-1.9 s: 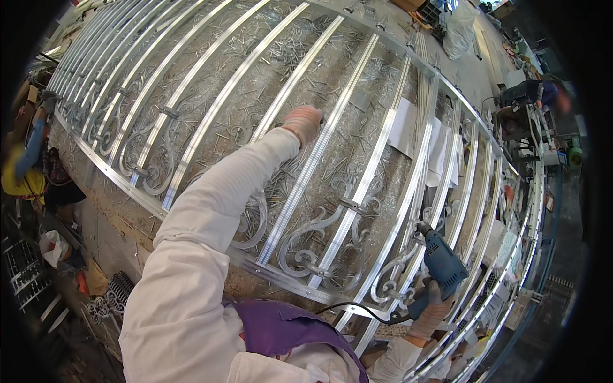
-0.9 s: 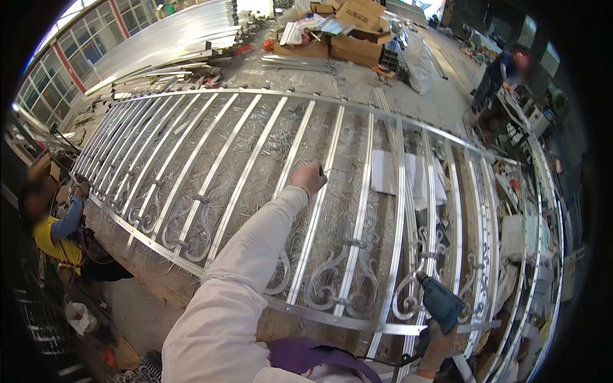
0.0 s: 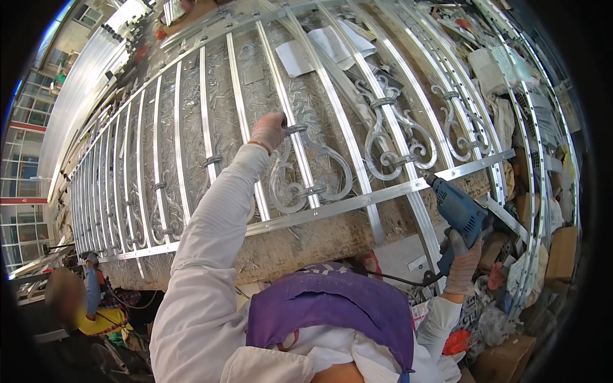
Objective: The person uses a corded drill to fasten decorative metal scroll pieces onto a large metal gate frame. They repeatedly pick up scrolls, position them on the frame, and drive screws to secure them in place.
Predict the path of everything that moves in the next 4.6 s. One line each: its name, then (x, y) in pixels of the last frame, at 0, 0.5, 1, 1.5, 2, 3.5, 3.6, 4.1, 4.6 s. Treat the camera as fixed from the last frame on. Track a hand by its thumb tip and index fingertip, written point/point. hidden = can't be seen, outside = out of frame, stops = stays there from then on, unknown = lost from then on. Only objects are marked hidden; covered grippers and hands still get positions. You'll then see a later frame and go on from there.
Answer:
blue corded electric drill: (459, 209) (474, 208) (452, 184) (449, 179) (454, 183) (444, 156) (460, 146) (435, 102) (416, 95)
left hand: (283, 130)/(282, 124) (310, 121)/(313, 103) (379, 112)/(378, 102) (381, 113)/(378, 106) (414, 146)/(419, 130) (416, 147)/(420, 132) (412, 147)/(418, 132) (414, 151)/(419, 135) (417, 150)/(420, 135)
right hand: (455, 232)/(459, 228) (470, 230)/(478, 222) (453, 204)/(460, 195) (452, 200)/(464, 185) (457, 204)/(468, 190) (454, 172)/(459, 148) (471, 166)/(478, 144) (443, 118)/(449, 111) (424, 108)/(434, 96)

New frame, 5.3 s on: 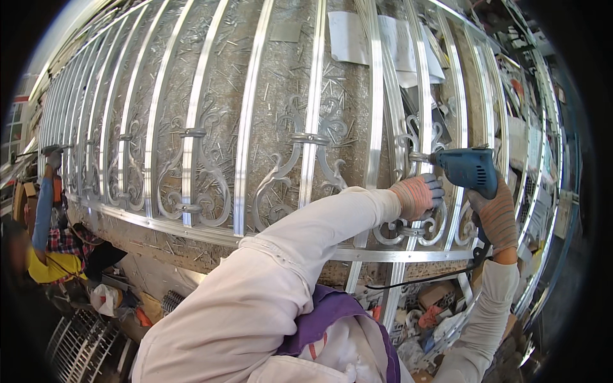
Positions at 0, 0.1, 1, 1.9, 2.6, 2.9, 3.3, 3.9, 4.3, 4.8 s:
blue corded electric drill: (467, 169) (465, 169) (468, 227) (453, 238) (450, 233) (450, 230) (450, 232) stops
left hand: (427, 213)/(436, 201) (426, 214)/(437, 202) (333, 81)/(337, 66) (239, 53)/(240, 52) (247, 33)/(247, 33) (338, 65)/(341, 65) (419, 144)/(417, 136) (420, 145)/(427, 140) (416, 140)/(420, 134) (409, 211)/(411, 209)
right hand: (470, 194)/(482, 175) (470, 193)/(485, 169) (465, 251)/(458, 242) (447, 262)/(440, 251) (447, 258)/(436, 250) stops

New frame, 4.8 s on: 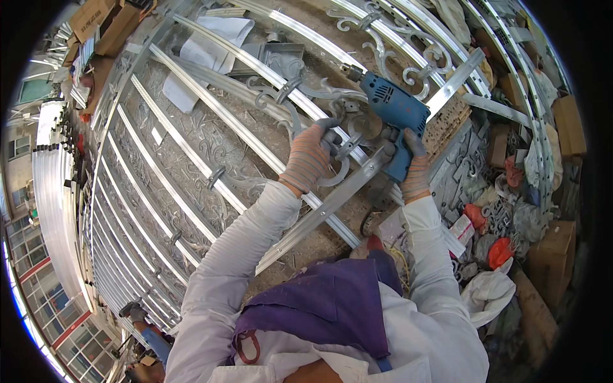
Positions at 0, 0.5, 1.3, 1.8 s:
blue corded electric drill: (394, 103) (394, 103) (484, 134) (506, 124)
left hand: (334, 134)/(338, 129) (338, 134)/(341, 127) (337, 155)/(338, 150) (364, 29)/(357, 17)
right hand: (408, 131)/(393, 129) (406, 130)/(391, 128) (490, 165)/(475, 154) (512, 151)/(509, 142)

